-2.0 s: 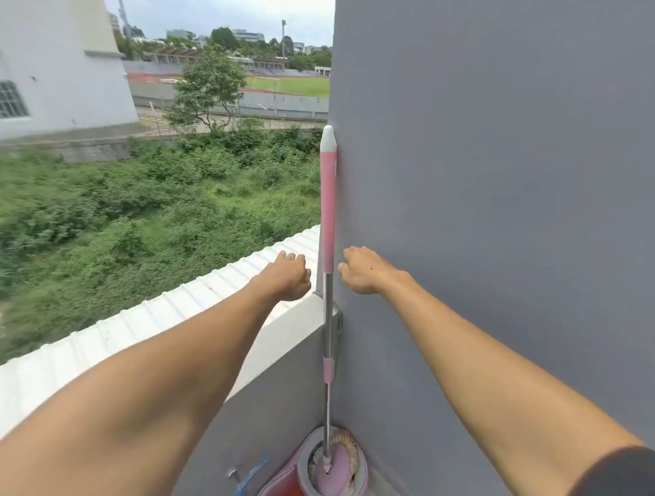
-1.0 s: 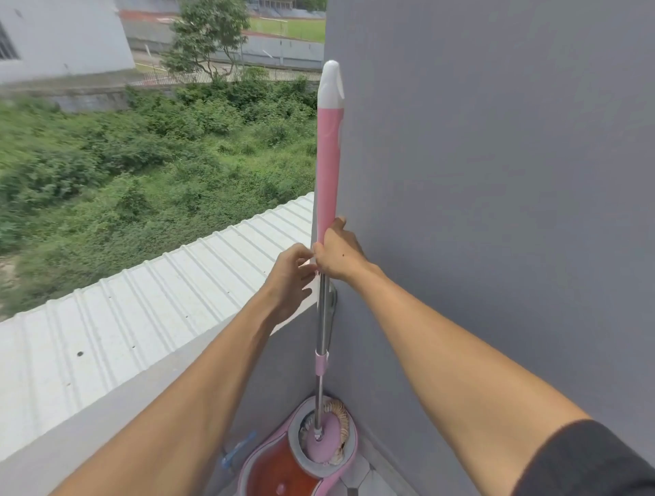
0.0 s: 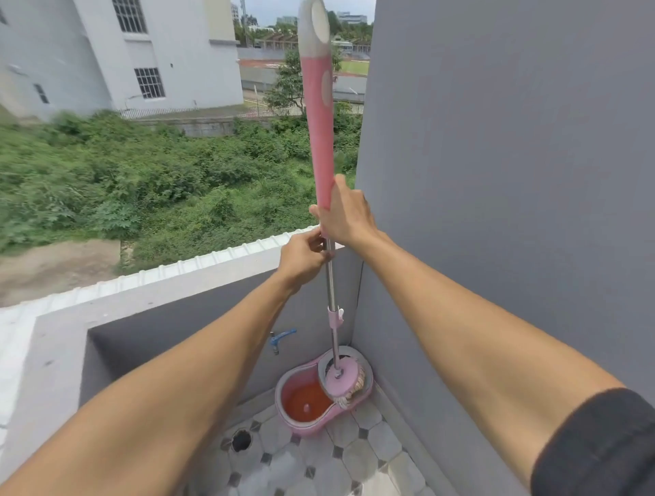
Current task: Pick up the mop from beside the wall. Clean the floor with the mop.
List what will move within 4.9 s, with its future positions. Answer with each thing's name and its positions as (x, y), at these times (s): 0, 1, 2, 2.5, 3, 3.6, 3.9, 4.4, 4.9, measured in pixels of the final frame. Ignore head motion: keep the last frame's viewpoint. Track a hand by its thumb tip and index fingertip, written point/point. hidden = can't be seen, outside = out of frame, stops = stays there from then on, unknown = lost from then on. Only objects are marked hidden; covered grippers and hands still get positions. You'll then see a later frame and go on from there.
pink and white spin mop: (330, 261) outside outside outside outside outside outside outside outside
left hand: (332, 255)/(331, 235) outside outside outside outside outside outside outside outside
right hand: (314, 203)/(331, 192) outside outside outside outside outside outside outside outside

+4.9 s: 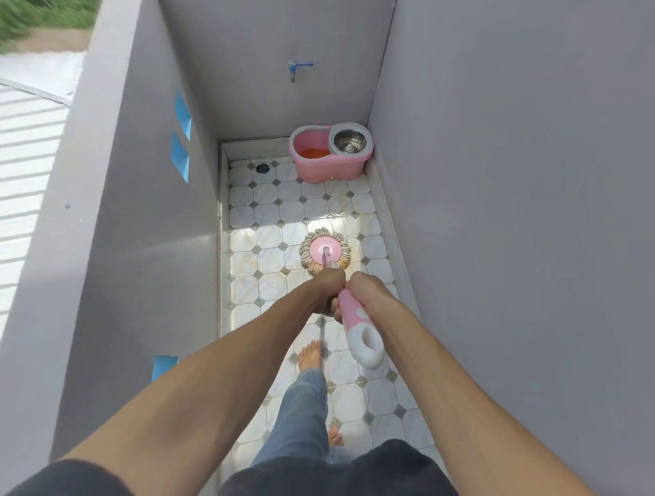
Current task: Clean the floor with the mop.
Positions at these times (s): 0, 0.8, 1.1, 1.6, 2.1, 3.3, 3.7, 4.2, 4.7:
pink and white spin mop: (341, 288) (342, 209) (364, 264) (400, 318) (385, 201) (431, 316) (396, 210) (375, 236) (360, 399)
left hand: (338, 287)/(342, 293) (340, 213)/(346, 214) (366, 259)/(368, 266) (396, 312)/(403, 319) (381, 204)/(388, 204) (427, 308)/(434, 317) (398, 207)/(402, 208) (339, 310)/(338, 304) (361, 390)/(370, 399)
right hand: (351, 288)/(340, 290) (349, 212)/(342, 210) (374, 261)/(364, 266) (417, 318)/(401, 322) (395, 197)/(385, 201) (446, 311)/(428, 319) (402, 209)/(394, 210) (389, 233)/(378, 241) (374, 406)/(366, 421)

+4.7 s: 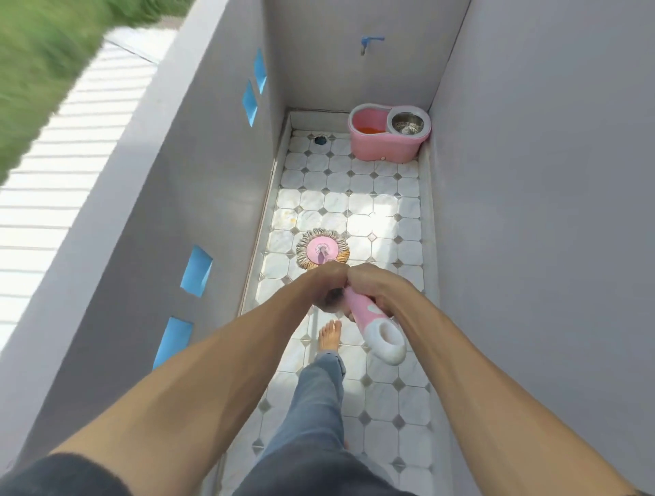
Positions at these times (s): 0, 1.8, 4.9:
pink and white spin mop: (344, 286) (259, 287) (330, 266)
left hand: (349, 288)/(354, 293) (266, 287)/(267, 292) (306, 351)/(313, 342)
right hand: (353, 288)/(343, 298) (260, 287)/(252, 293) (331, 269)/(322, 273)

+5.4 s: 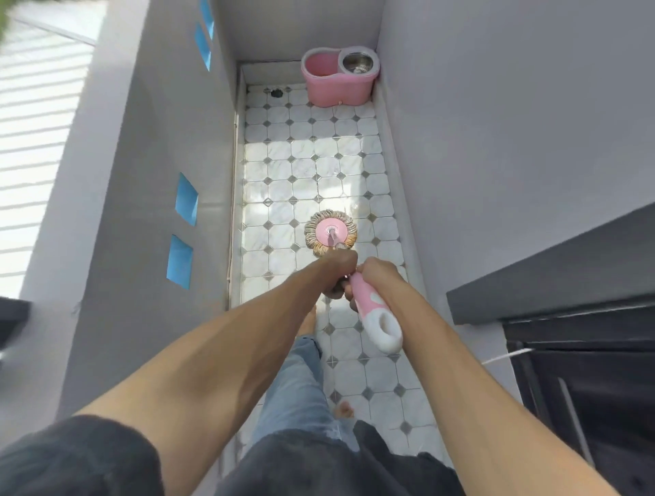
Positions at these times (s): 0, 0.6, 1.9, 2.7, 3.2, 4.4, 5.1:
pink and white spin mop: (352, 273) (349, 212) (429, 261) (408, 135) (392, 73) (368, 187) (328, 78)
left hand: (347, 273)/(353, 283) (344, 217)/(348, 220) (423, 261)/(430, 262) (402, 142)/(408, 143) (392, 77)/(394, 74) (368, 192)/(375, 195) (331, 84)/(331, 84)
right hand: (360, 270)/(354, 277) (360, 206)/(352, 214) (439, 256)/(429, 256) (417, 129)/(405, 135) (398, 60)/(392, 69) (379, 177)/(375, 180) (334, 63)/(328, 72)

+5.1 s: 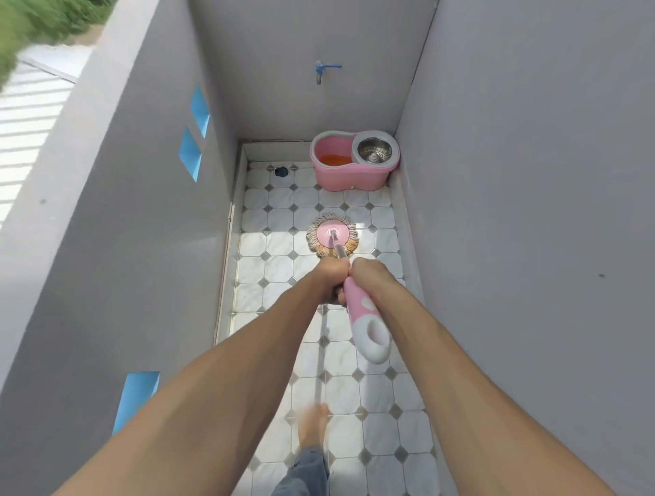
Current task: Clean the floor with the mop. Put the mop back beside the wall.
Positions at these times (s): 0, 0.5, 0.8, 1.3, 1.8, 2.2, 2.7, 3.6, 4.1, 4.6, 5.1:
pink and white spin mop: (346, 274) (329, 281) (316, 394) (287, 477) (278, 241) (281, 208) (311, 318) (361, 193) (375, 134) (409, 58) outside
left hand: (350, 271)/(350, 277) (331, 279)/(332, 287) (317, 391)/(322, 401) (296, 462)/(297, 477) (280, 244)/(281, 245) (282, 216)/(285, 213) (312, 320)/(315, 332) (355, 203)/(360, 198) (374, 144)/(380, 158) (393, 81)/(409, 81) outside
right hand: (357, 265)/(347, 274) (331, 277)/(321, 289) (325, 409)/(309, 410) outside (275, 237)/(268, 246) (280, 209)/(274, 215) (321, 323)/(309, 335) (364, 188)/(354, 196) (390, 128)/(380, 133) (404, 30)/(410, 34) outside

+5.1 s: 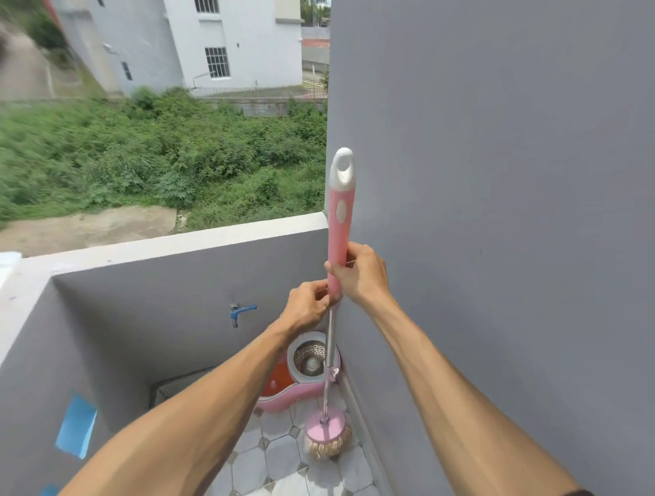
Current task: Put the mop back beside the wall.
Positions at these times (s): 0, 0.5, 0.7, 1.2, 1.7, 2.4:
pink and white spin mop: (333, 313) (319, 211) (307, 176) (298, 196) (311, 186) (314, 187)
left hand: (340, 293)/(343, 294) (331, 174)/(328, 176) (318, 142)/(315, 141) (311, 178)/(310, 181) (314, 173)/(317, 176) (318, 175)/(310, 173)
right hand: (328, 264)/(333, 266) (317, 128)/(315, 123) (304, 92)/(301, 82) (301, 144)/(298, 145) (314, 157)/(316, 162) (319, 158)/(321, 167)

